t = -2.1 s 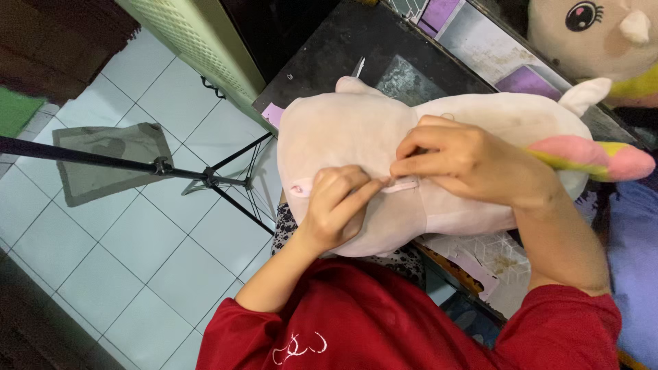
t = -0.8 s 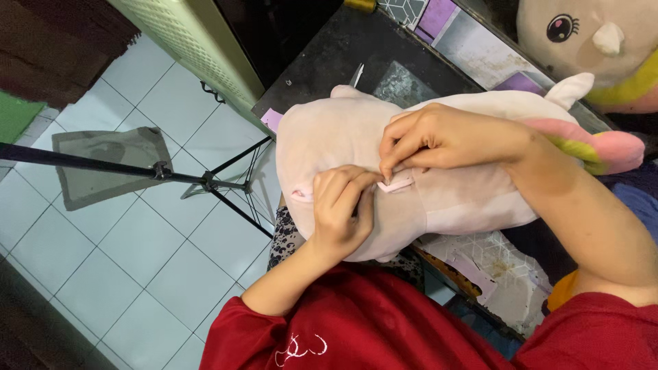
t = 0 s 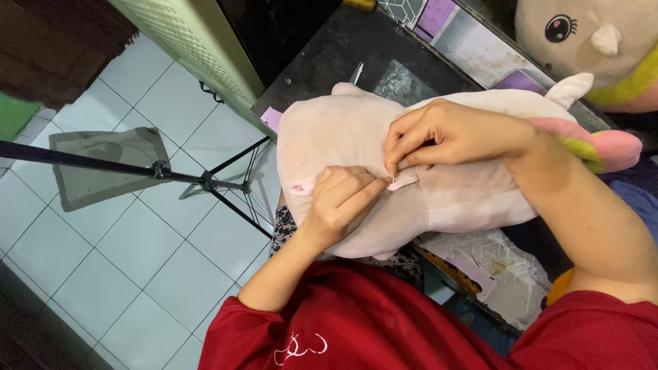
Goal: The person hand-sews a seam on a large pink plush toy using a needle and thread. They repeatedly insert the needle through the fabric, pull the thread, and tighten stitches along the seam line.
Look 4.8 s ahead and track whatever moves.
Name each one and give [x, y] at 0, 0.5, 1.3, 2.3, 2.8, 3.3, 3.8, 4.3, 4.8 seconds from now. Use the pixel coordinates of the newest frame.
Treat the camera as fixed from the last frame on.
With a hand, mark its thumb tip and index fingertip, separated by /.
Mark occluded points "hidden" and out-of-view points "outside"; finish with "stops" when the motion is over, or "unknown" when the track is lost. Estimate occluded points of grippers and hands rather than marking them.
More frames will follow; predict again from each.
sewing needle with gold thread: [393, 179] [389, 176] [387, 164] [425, 201] [413, 177] [499, 166] [419, 173] [556, 167] [400, 190]
right hand: [407, 170]/[393, 175] [405, 166]/[391, 169] [413, 164]/[389, 144] [467, 209]/[479, 204] [447, 189]/[429, 176] [515, 160]/[529, 159] [422, 182]/[426, 176] [570, 152]/[583, 142] [416, 202]/[415, 191]

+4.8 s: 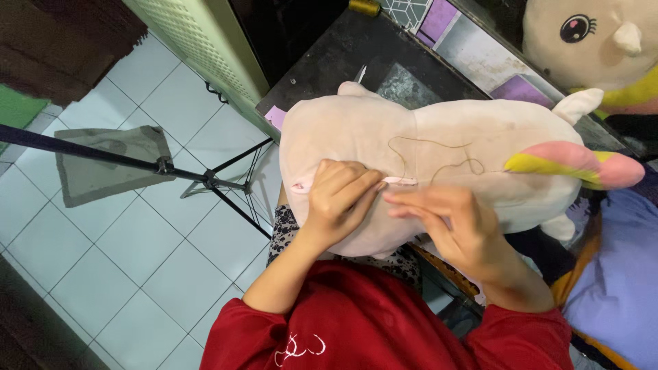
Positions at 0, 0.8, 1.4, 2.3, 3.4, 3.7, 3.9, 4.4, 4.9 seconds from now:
sewing needle with gold thread: [401, 191] [392, 184] [394, 191] [390, 190] [385, 183] [383, 183] [379, 181] [414, 115] [384, 157]
left hand: [379, 185]/[379, 175] [374, 185]/[377, 173] [375, 184]/[376, 173] [379, 183]/[371, 177] [383, 194]/[376, 185] [380, 191]/[379, 185] [382, 188]/[377, 187] stops
right hand: [416, 203]/[415, 192] [414, 195]/[403, 183] [405, 201]/[405, 194] [395, 199]/[394, 193] [383, 210]/[391, 176] [390, 197]/[390, 180] [389, 188]/[389, 178] [418, 98]/[401, 86] [396, 189]/[396, 178]

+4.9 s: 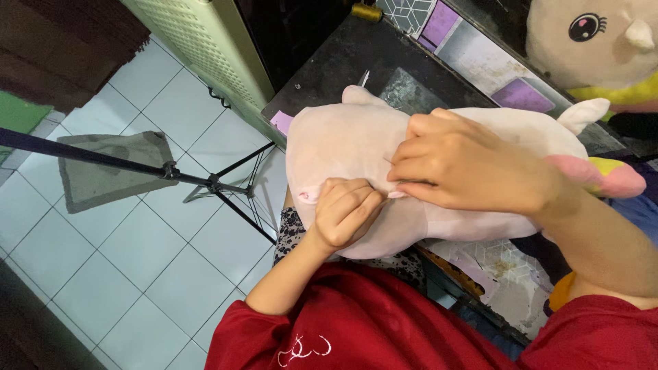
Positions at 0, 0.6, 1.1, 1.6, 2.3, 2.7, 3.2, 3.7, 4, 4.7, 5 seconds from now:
sewing needle with gold thread: [391, 162] [395, 163] [404, 131] [387, 165] [393, 180] [409, 173] [410, 179] [413, 181] [389, 177] [396, 190] [396, 192]
left hand: [383, 196]/[380, 193] [384, 195]/[380, 194] [384, 194]/[381, 193] [383, 193]/[381, 193] [384, 196]/[382, 189] [384, 219]/[374, 196] [389, 202]/[381, 195] [382, 203]/[388, 186] [381, 198]/[382, 194] [378, 207]/[380, 200] [377, 206]/[381, 199]
right hand: [402, 194]/[402, 184] [410, 170]/[406, 162] [415, 125]/[417, 125] [402, 189]/[395, 180] [404, 194]/[404, 183] [410, 192]/[412, 188] [412, 192]/[416, 188] [433, 188]/[417, 181] [409, 183]/[396, 166] [431, 183]/[409, 175] [431, 184]/[406, 176]

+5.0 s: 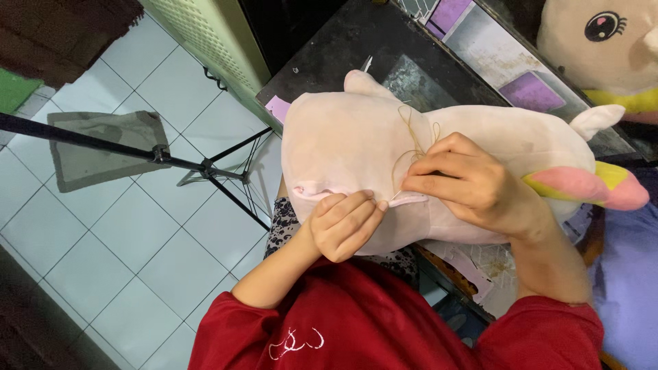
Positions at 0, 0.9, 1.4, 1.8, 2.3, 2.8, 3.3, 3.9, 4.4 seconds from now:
sewing needle with gold thread: [396, 195] [384, 185] [387, 177] [387, 196] [420, 224] [429, 206] [441, 215] [399, 194] [590, 207]
left hand: [376, 209]/[381, 202] [379, 192]/[376, 192] [378, 195]/[380, 190] [377, 198]/[378, 189] [377, 193]/[377, 185] stops
right hand: [433, 188]/[407, 179] [416, 185]/[385, 180] [417, 185]/[392, 167] [402, 216]/[387, 208] [435, 237]/[437, 234] [469, 211]/[451, 206] [456, 213]/[450, 208] [420, 199]/[415, 194] [600, 207]/[612, 194]

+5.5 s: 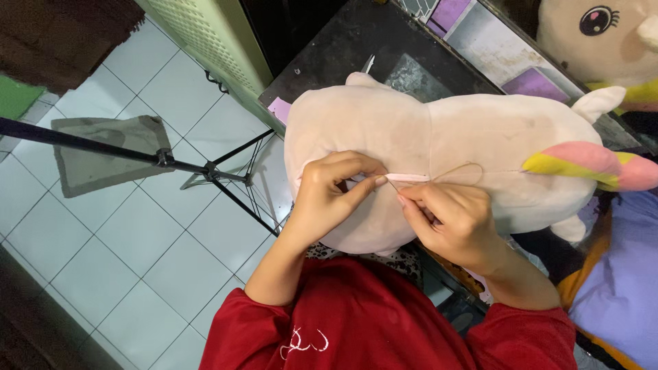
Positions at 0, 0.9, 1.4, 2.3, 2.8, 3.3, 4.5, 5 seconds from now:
sewing needle with gold thread: [394, 187] [395, 185] [391, 188] [393, 192] [394, 192] [393, 191] [394, 169] [388, 163]
right hand: [404, 196]/[408, 196] [400, 192]/[405, 191] [394, 191]/[398, 190] [393, 188]/[397, 186] [398, 205]/[398, 190] [399, 195]/[402, 195] [392, 212]/[404, 171] [407, 193]/[410, 161]

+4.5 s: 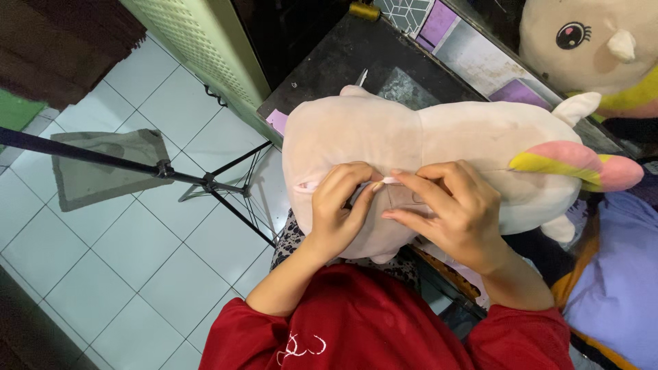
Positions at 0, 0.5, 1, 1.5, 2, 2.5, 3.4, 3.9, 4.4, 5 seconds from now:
sewing needle with gold thread: [390, 173] [384, 167] [377, 170] [393, 155] [444, 126] [398, 155] [409, 123] [393, 146] [391, 170] [402, 168]
left hand: [378, 184]/[373, 175] [378, 187]/[376, 179] [374, 186]/[372, 176] [377, 187]/[374, 181] [376, 188]/[374, 181] [376, 189]/[372, 183] [377, 190]/[373, 184] [376, 191]/[373, 185] [380, 192]/[375, 181] [377, 208]/[374, 190]
right hand: [388, 214]/[399, 174] [402, 195]/[404, 165] [384, 176]/[378, 167] [403, 149]/[395, 148] [447, 111]/[437, 94] [412, 147]/[412, 142] [425, 117]/[423, 119] [412, 159]/[397, 151] [400, 186]/[397, 178] [409, 181]/[406, 174]

